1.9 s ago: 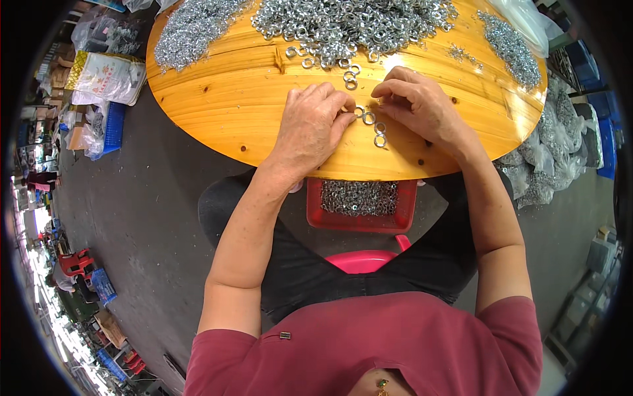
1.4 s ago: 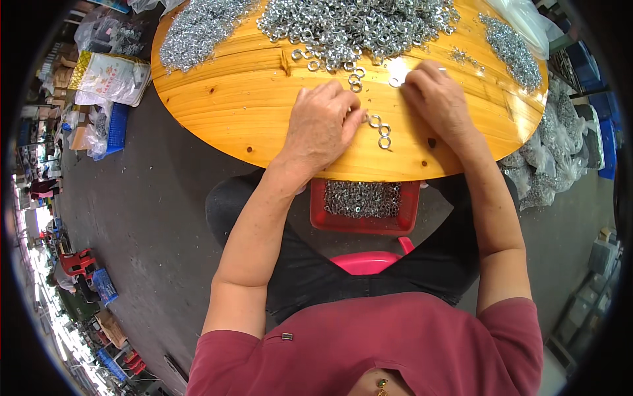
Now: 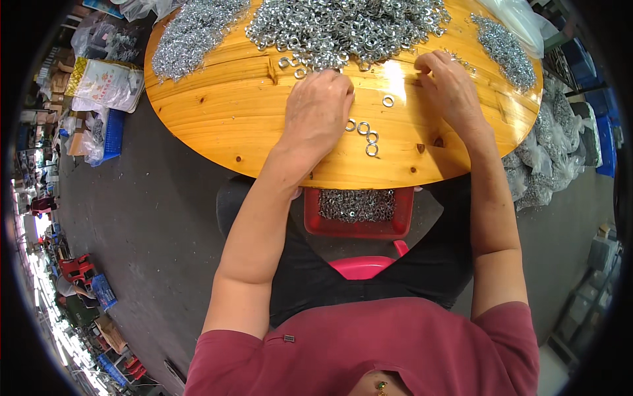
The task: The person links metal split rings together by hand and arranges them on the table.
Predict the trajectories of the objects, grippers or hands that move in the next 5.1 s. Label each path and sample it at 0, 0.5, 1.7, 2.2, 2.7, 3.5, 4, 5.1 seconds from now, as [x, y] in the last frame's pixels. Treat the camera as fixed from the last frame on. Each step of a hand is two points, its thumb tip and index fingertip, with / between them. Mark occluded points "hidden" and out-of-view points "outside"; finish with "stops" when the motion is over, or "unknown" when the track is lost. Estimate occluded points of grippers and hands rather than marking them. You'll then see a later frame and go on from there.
silver split ring: hidden hidden hidden [387, 85] [384, 89] [379, 95] [365, 68] [367, 79]
left hand: [343, 90]/[344, 88] [323, 120]/[322, 119] [315, 96]/[313, 92] [340, 86]/[343, 79] [365, 92]/[365, 86] [326, 94]/[324, 86] [349, 80]/[349, 76] [363, 77]/[369, 81]
right hand: [414, 75]/[417, 73] [388, 71]/[397, 71] [354, 86]/[342, 77] [404, 112]/[394, 98] [407, 113]/[398, 104] [387, 96]/[374, 84] [374, 75]/[372, 66] [371, 81]/[371, 75]

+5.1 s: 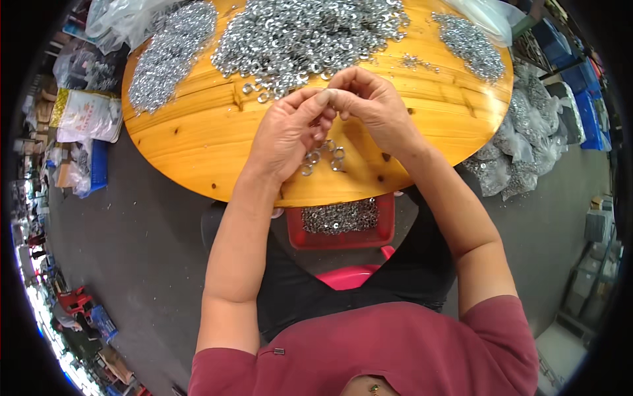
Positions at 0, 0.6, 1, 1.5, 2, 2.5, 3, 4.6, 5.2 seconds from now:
silver split ring: [327, 95] [329, 95] [335, 93] [321, 92] [333, 93] [340, 97] hidden hidden hidden
left hand: [323, 94]/[330, 97] [323, 99]/[329, 100] [328, 99]/[334, 100] [317, 98]/[323, 96] [329, 95]/[332, 93] [335, 95]/[339, 91] [327, 157]/[328, 152] [279, 110]/[281, 105] [296, 98]/[309, 100]
right hand: [331, 97]/[331, 91] [337, 94]/[336, 91] [341, 88]/[339, 91] [372, 79]/[373, 75] [340, 109]/[335, 106] [394, 76]/[391, 70] [401, 64]/[401, 55] [306, 99]/[311, 95] [309, 94]/[301, 92]

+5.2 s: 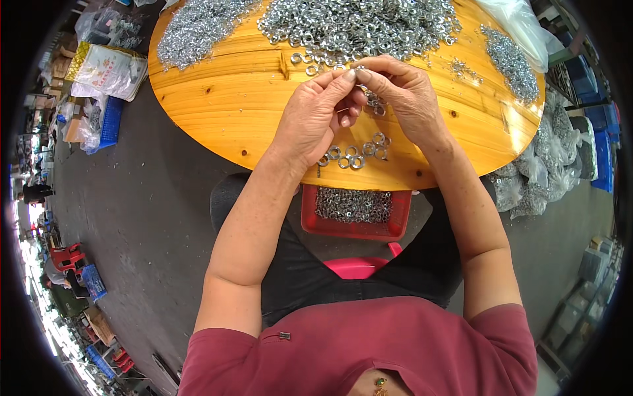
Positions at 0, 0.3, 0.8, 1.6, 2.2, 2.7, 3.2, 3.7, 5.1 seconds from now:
silver split ring: [354, 69] [363, 63] [379, 87] [349, 102] [350, 128] [352, 149] stops
silver split ring: hidden hidden hidden [384, 93] [384, 93] [385, 93] [391, 89] [394, 85] [345, 89]
small clump of silver split rings: [374, 101] [374, 101] [374, 101] [374, 101] [374, 101] [359, 87] hidden hidden [356, 78]
left hand: [353, 77]/[365, 82] [361, 70]/[371, 73] [367, 83]/[377, 91] [342, 102]/[343, 107] [355, 142]/[354, 137] [358, 97]/[360, 83] [373, 94]/[384, 80] [382, 93]/[382, 97] [348, 85]/[343, 88]
right hand: [365, 76]/[355, 73] [370, 70]/[361, 64] [388, 78]/[378, 76] [442, 79]/[442, 79] [433, 96]/[430, 86] [393, 101]/[390, 93] [398, 100]/[394, 93] [403, 92]/[396, 86] [448, 83]/[444, 75]

